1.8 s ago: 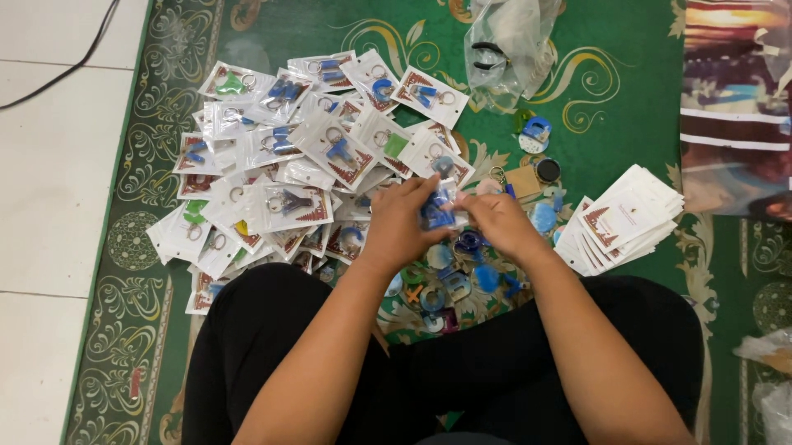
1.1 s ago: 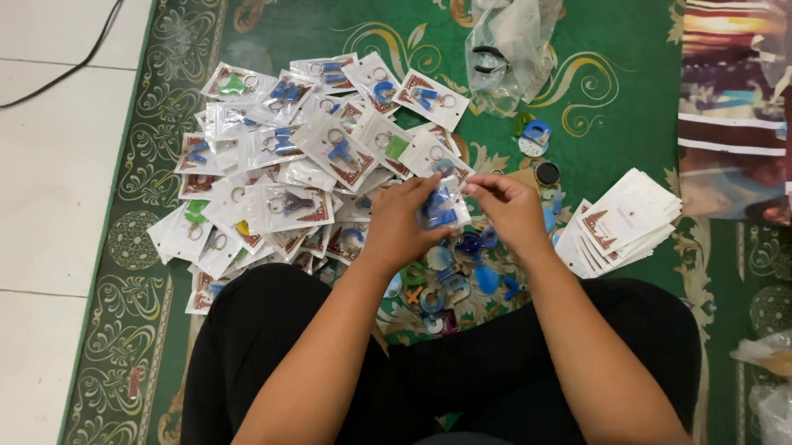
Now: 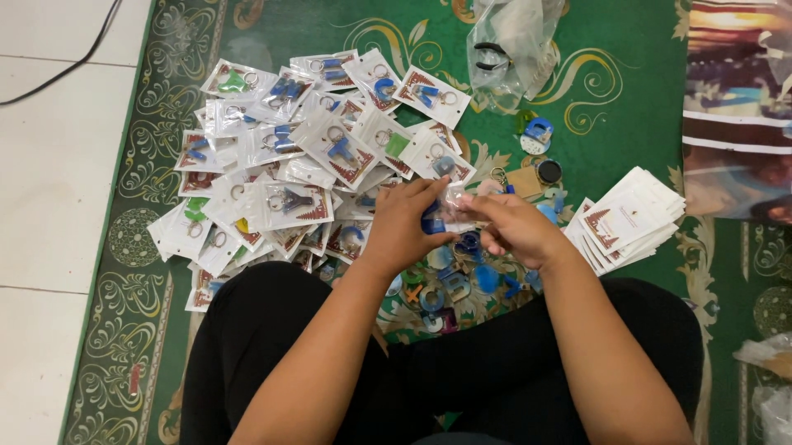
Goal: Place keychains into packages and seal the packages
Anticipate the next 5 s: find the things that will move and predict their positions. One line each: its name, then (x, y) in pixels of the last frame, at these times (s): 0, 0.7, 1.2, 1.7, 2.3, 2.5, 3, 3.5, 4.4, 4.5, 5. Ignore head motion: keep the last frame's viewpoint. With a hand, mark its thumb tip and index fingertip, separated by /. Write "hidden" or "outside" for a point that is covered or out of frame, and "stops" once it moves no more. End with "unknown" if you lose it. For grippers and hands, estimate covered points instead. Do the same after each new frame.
white zip pouch with clear front: (448, 209) (443, 190) (451, 192) (460, 181) (454, 223) (453, 221) (457, 213) (435, 204) (433, 98) stops
blue letter M keychain: (433, 218) (430, 191) (434, 195) (446, 196) (453, 240) (453, 237) (456, 232) (440, 218) (436, 109) stops
white zip pouch with clear front: (631, 213) (631, 213) (631, 213) (631, 213) (631, 213) (631, 213) (631, 213) (631, 213) (631, 213) (631, 213) (616, 224)
left hand: (452, 242)/(450, 177) (408, 165)/(405, 166) (430, 189)/(425, 179) (442, 195)/(428, 190) (451, 201)/(446, 198) (450, 194)/(444, 195) (440, 181)/(445, 188) (404, 177)/(414, 183) (391, 176)/(396, 170) (388, 176)/(394, 170) (384, 174)/(395, 170)
right hand: (466, 197)/(451, 206) (483, 179)/(456, 183) (478, 190)/(463, 182) (486, 178)/(489, 170) (453, 195)/(460, 194) (461, 199)/(473, 200) (469, 182)/(477, 192) (450, 215)/(455, 197) (530, 195)/(536, 167) (571, 200)/(588, 173) (608, 219)/(672, 202)

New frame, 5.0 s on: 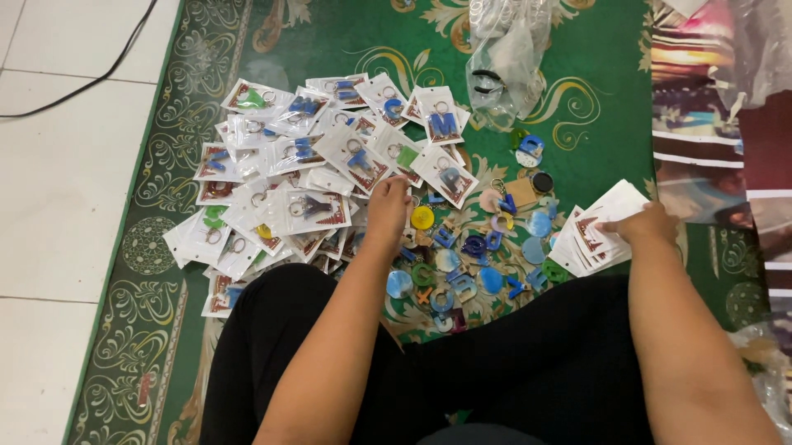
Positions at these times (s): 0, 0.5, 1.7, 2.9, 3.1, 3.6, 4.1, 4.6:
white zip pouch with clear front: (611, 220) (614, 209) (512, 274) (518, 298) (518, 301) (422, 212) (358, 162) (365, 155)
left hand: (401, 181)/(409, 179) (413, 190)/(419, 188) (473, 238)/(465, 254) (478, 277)/(485, 227) (480, 284)/(488, 238) (429, 216)/(404, 172) (415, 186)/(382, 154) (417, 184)/(385, 154)
right hand: (596, 225)/(650, 209) (645, 201)/(646, 199) (483, 239)/(486, 235) (489, 244)/(480, 233) (489, 256)/(474, 244) (482, 229)/(486, 216) (445, 256)/(448, 222) (466, 218)/(464, 206)

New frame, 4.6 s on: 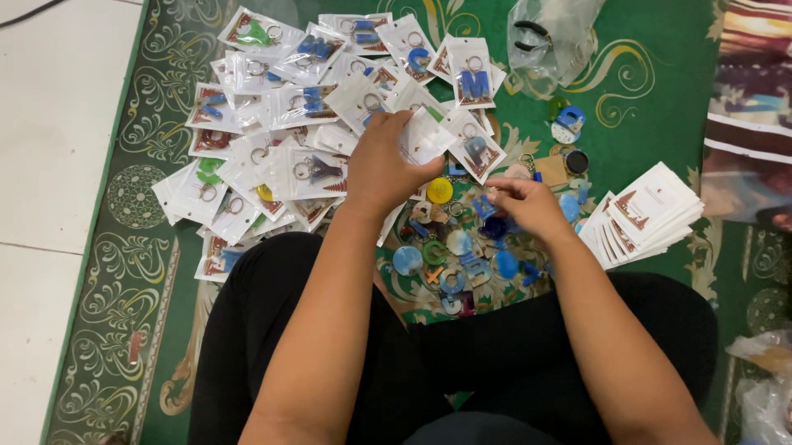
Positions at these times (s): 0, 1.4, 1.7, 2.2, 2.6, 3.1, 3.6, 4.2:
white zip pouch with clear front: (424, 137) (429, 140) (450, 157) (480, 188) (488, 189) (481, 178) (485, 196) (486, 196)
dark purple letter keychain: hidden (453, 218) (501, 203) (516, 180) (505, 170) (500, 174) (502, 196) (494, 193)
left hand: (446, 157)/(410, 117) (449, 158)/(411, 118) (469, 185)/(437, 135) (484, 220)/(480, 166) (488, 220)/(485, 160) (480, 207)/(476, 149) (483, 225)/(493, 166) (485, 221)/(491, 162)
right hand: (490, 197)/(489, 182) (478, 194)/(475, 202) (519, 191)/(553, 185) (543, 158)/(584, 155) (532, 161)/(569, 160) (512, 180)/(546, 171) (510, 188)/(536, 185) (510, 177)/(533, 171)

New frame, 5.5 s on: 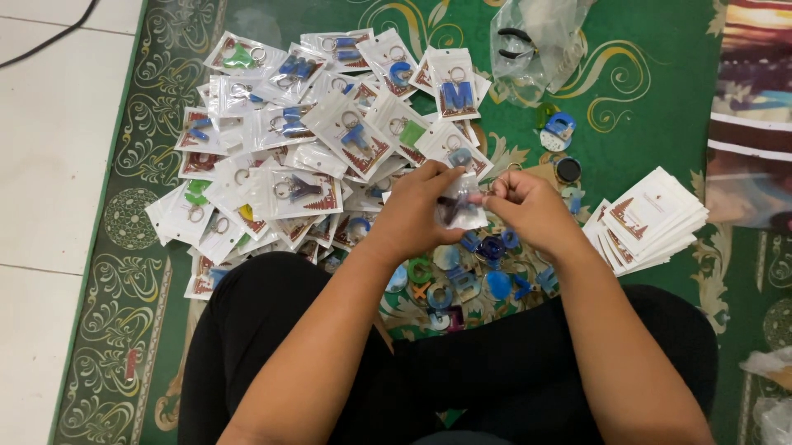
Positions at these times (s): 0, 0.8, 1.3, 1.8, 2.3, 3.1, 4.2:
white zip pouch with clear front: (462, 205) (463, 205) (467, 206) (469, 208) (466, 200) (466, 188) (458, 214)
dark purple letter keychain: (452, 206) (443, 207) (445, 208) (447, 212) (438, 200) (443, 190) (452, 238)
left hand: (459, 236)/(463, 170) (461, 235)/(467, 169) (468, 234)/(472, 168) (470, 240)/(477, 178) (472, 227)/(443, 145) (439, 185)/(435, 154) (461, 188)/(459, 175)
right hand: (482, 201)/(501, 204) (488, 188)/(490, 198) (495, 188)/(487, 194) (482, 207)/(464, 209) (489, 200)/(467, 188) (514, 184)/(478, 177) (471, 191)/(478, 189)

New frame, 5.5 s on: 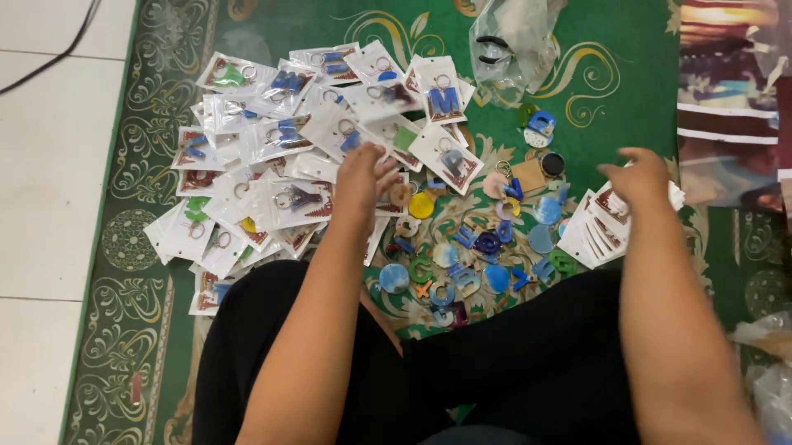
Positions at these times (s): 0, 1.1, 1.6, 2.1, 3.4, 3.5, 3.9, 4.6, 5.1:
white zip pouch with clear front: (625, 198) (484, 228) (506, 279) (488, 285) (350, 173) (328, 169) (338, 167) (345, 174) (344, 172)
packaged gray-blue keychain: (445, 158) (445, 158) (445, 158) (445, 158) (445, 158) (450, 152) (458, 137) stops
left hand: (376, 148)/(373, 144) (504, 243)/(488, 228) (493, 255)/(484, 278) (486, 267)/(455, 274) (399, 173)/(347, 147) (383, 166)/(337, 144) (387, 169)/(347, 149) (394, 176)/(355, 153) (395, 173)/(353, 152)
right hand: (600, 165)/(620, 152) (506, 231)/(514, 212) (493, 264)/(506, 250) (493, 268)/(481, 261) (452, 204)/(451, 194) (461, 197)/(457, 183) (450, 181)/(444, 171) (422, 222)/(408, 192) (421, 232)/(418, 215)

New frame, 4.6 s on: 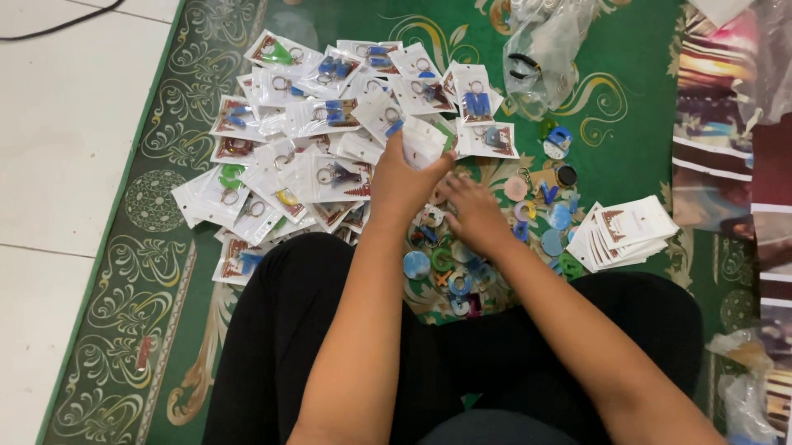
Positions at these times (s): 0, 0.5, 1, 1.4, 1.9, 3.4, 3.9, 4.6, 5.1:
white zip pouch with clear front: (423, 142) (423, 141) (421, 140) (422, 141) (425, 144) (504, 198) (505, 202) (501, 207) (499, 206)
green letter keychain: (442, 261) (442, 261) (442, 261) (442, 261) (434, 270) (530, 191) (512, 198) (490, 212) (486, 212)
yellow round keychain: (462, 204) (462, 204) (462, 204) (464, 227) (466, 228) hidden hidden hidden hidden
left hand: (453, 156)/(408, 135) (454, 153)/(405, 134) (450, 153)/(402, 136) (453, 155)/(405, 136) (450, 157)/(407, 137) (517, 225)/(499, 174) (518, 230)/(502, 175) (509, 234)/(496, 184) (508, 234)/(496, 182)
right hand: (446, 214)/(436, 184) (444, 223)/(443, 207) (485, 264)/(478, 239) (451, 280)/(437, 237) (437, 273)/(434, 260) (539, 182)/(539, 182) (524, 194)/(525, 185) (515, 194)/(503, 208) (520, 197)/(506, 207)

